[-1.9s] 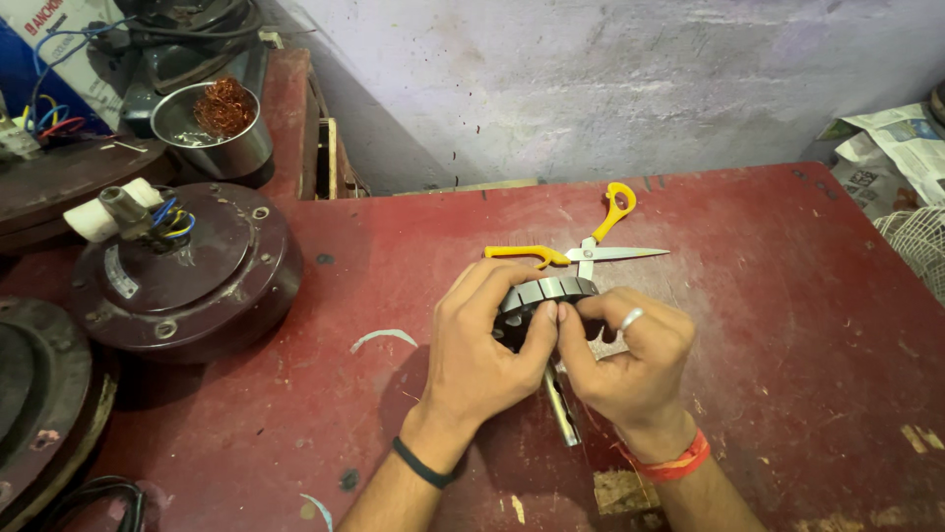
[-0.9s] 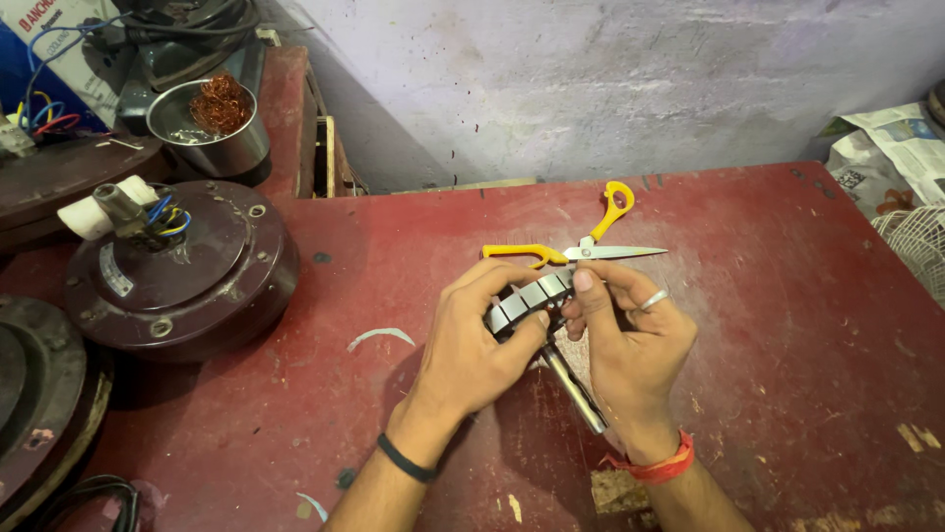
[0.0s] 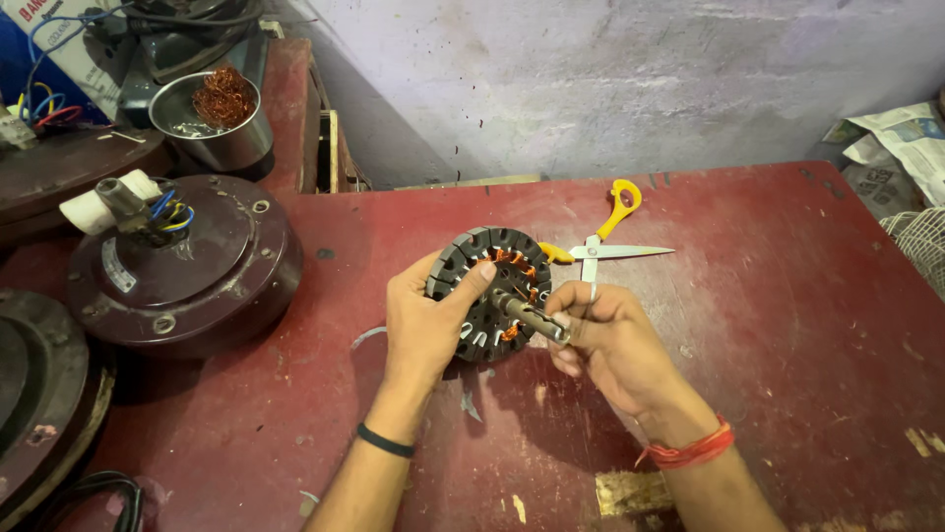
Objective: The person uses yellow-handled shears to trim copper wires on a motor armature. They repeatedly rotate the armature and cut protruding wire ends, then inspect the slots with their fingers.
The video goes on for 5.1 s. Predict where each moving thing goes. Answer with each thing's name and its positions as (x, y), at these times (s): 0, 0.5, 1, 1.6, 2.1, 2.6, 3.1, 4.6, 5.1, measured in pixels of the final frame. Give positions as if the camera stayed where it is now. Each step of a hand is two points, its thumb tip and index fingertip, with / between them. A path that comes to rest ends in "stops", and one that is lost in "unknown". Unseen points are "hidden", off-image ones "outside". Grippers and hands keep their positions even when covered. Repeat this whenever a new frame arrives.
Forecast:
round slotted motor armature with copper windings and shaft: (490, 294) (505, 295) (534, 318) (547, 328) (548, 330) (548, 320) (540, 315) (516, 302) (517, 302)
left hand: (488, 265)/(485, 259) (515, 276)/(501, 260) (562, 320)/(557, 286) (561, 336)/(564, 285) (564, 338)/(565, 303) (551, 331)/(554, 277) (539, 323)/(552, 273) (490, 271)/(486, 245) (530, 289)/(491, 263)
right hand: (557, 320)/(551, 316) (564, 338)/(555, 335) (585, 299)/(580, 283) (579, 286)/(582, 265) (578, 290)/(583, 267) (596, 290)/(595, 260) (585, 291)/(593, 274) (537, 368)/(555, 359) (556, 349)/(554, 344)

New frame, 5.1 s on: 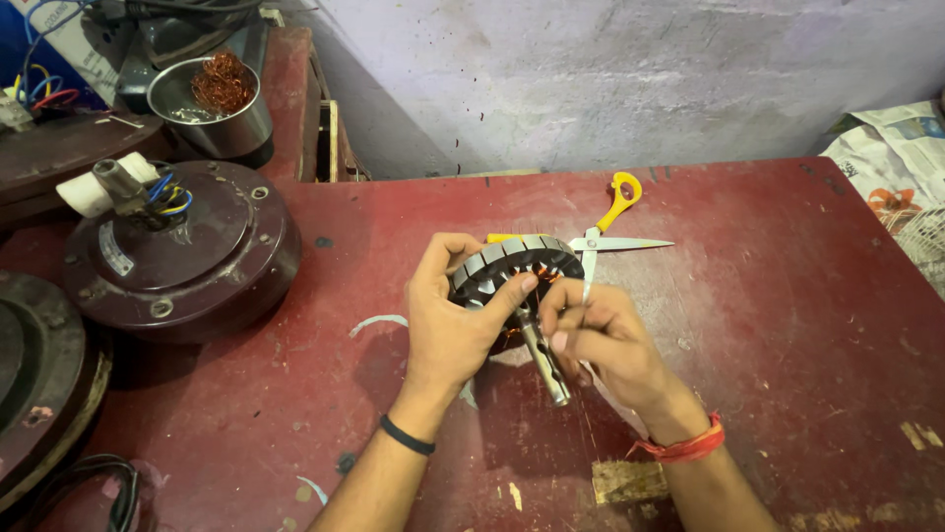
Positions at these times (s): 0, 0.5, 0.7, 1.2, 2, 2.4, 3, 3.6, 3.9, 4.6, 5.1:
round slotted motor armature with copper windings and shaft: (515, 291) (518, 292) (521, 295) (531, 293) (533, 310) (527, 307) (528, 321) (535, 326) (553, 337) (540, 338) (541, 301)
left hand: (529, 278)/(491, 252) (531, 282)/(491, 260) (523, 277)/(494, 266) (527, 295)/(532, 264) (515, 309)/(510, 296) (507, 311)/(493, 298) (504, 335)/(496, 309) (472, 306)/(480, 292) (475, 322)/(491, 304) (522, 405)/(482, 450) (556, 466)/(555, 476)
right hand: (554, 337)/(552, 333) (606, 260)/(598, 271) (597, 273)/(593, 253) (556, 292)/(564, 260) (587, 311)/(568, 283) (580, 300)/(569, 279) (576, 325)/(572, 306) (605, 302)/(582, 299) (635, 314)/(597, 319) (630, 310)/(592, 303) (595, 323)/(586, 280)

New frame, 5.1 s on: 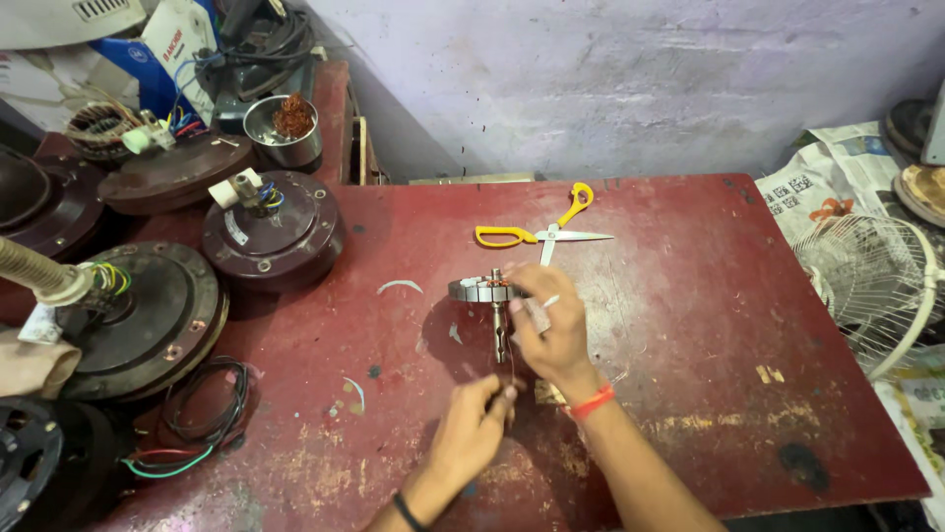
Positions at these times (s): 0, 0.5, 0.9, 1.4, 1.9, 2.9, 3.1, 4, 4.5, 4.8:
left hand: (509, 390)/(511, 399) (464, 479)/(491, 477) (444, 376)/(486, 340) (447, 364)/(495, 338) (468, 315)/(477, 284) (481, 342)/(506, 290) (483, 340)/(506, 293) (506, 311)/(513, 281) (483, 308)/(510, 284) (492, 289)/(503, 281)
right hand: (520, 302)/(513, 279) (507, 329)/(509, 315) (498, 346)/(498, 330) (494, 376)/(491, 363) (537, 356)/(517, 341) (516, 279)/(516, 277) (516, 282)/(517, 281) (540, 317)/(539, 318) (516, 320)/(518, 320) (507, 318)/(508, 322)

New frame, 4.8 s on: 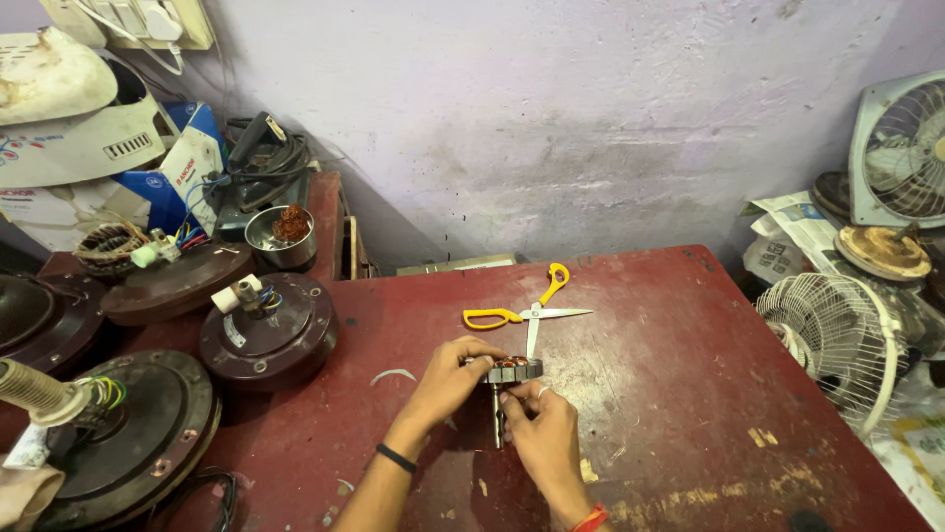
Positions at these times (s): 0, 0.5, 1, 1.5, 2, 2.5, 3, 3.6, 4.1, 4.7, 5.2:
left hand: (488, 366)/(499, 357) (490, 388)/(498, 358) (492, 393)/(499, 360) (499, 405)/(499, 358) (470, 403)/(501, 365) (489, 392)/(497, 357) stops
right hand: (504, 396)/(506, 399) (509, 406)/(511, 409) (514, 458)/(510, 454) (502, 482)/(506, 486) (522, 352)/(524, 360) (518, 385)/(516, 382) (515, 393)/(514, 395) (511, 417)/(515, 424) (504, 464)/(508, 470) (512, 433)/(511, 416) (501, 391)/(495, 364)

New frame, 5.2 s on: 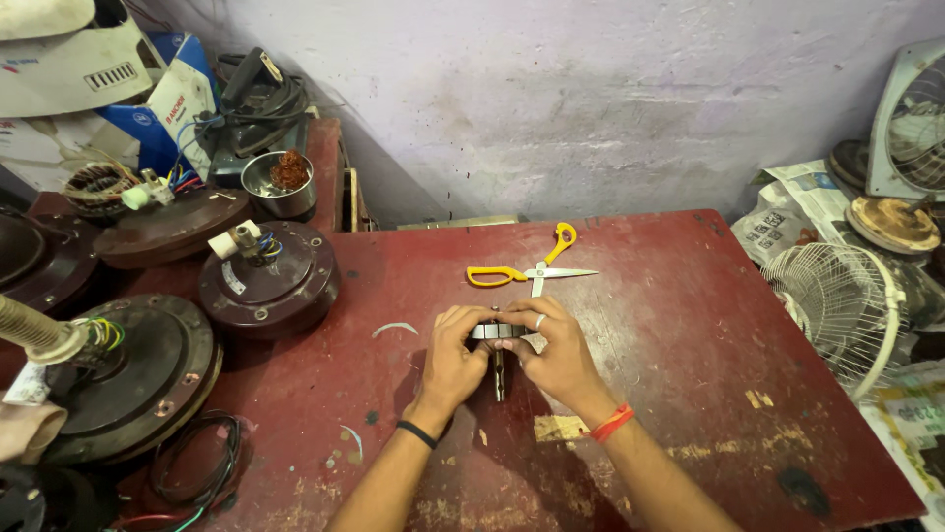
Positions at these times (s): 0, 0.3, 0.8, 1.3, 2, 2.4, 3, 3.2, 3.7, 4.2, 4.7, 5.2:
left hand: (497, 341)/(493, 317) (498, 342)/(493, 311) (501, 348)/(503, 319) (499, 352)/(503, 321) (498, 345)/(500, 319) (499, 344)/(499, 322) (498, 345)/(500, 319) (496, 345)/(499, 320) (502, 344)/(490, 310) (506, 341)/(466, 308) (505, 340)/(467, 314) (505, 343)/(470, 314)
right hand: (505, 344)/(500, 318) (508, 347)/(505, 318) (514, 345)/(514, 316) (514, 349)/(514, 321) (516, 344)/(510, 318) (514, 344)/(513, 320) (514, 347)/(512, 319) (516, 351)/(511, 317) (514, 344)/(519, 318) (530, 313)/(517, 314) (513, 313)/(510, 320) (514, 314)/(515, 321)

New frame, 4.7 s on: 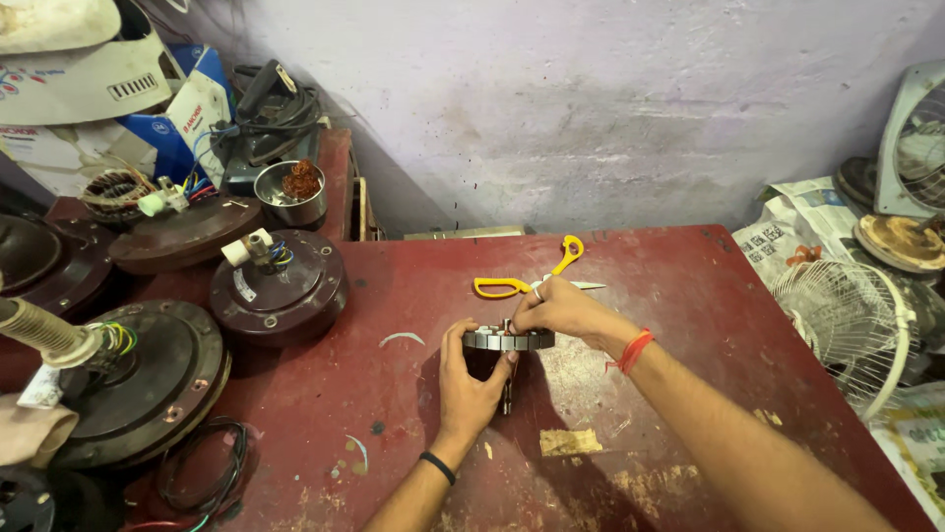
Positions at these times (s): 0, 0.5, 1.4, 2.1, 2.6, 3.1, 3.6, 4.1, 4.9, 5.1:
left hand: (512, 353)/(475, 325) (512, 355)/(477, 325) (505, 356)/(477, 325) (514, 356)/(478, 324) (515, 355)/(475, 326) (518, 360)/(475, 319) (509, 362)/(511, 332) (499, 360)/(507, 332) (483, 376)/(503, 318) (482, 379)/(504, 317)
right hand: (520, 325)/(518, 332) (522, 326)/(523, 333) (518, 329)/(519, 334) (526, 329)/(521, 331) (522, 330)/(517, 331) (527, 327)/(516, 323) (528, 370)/(527, 363) (516, 400)/(517, 405) (517, 357)/(518, 362) (519, 340)/(524, 340)

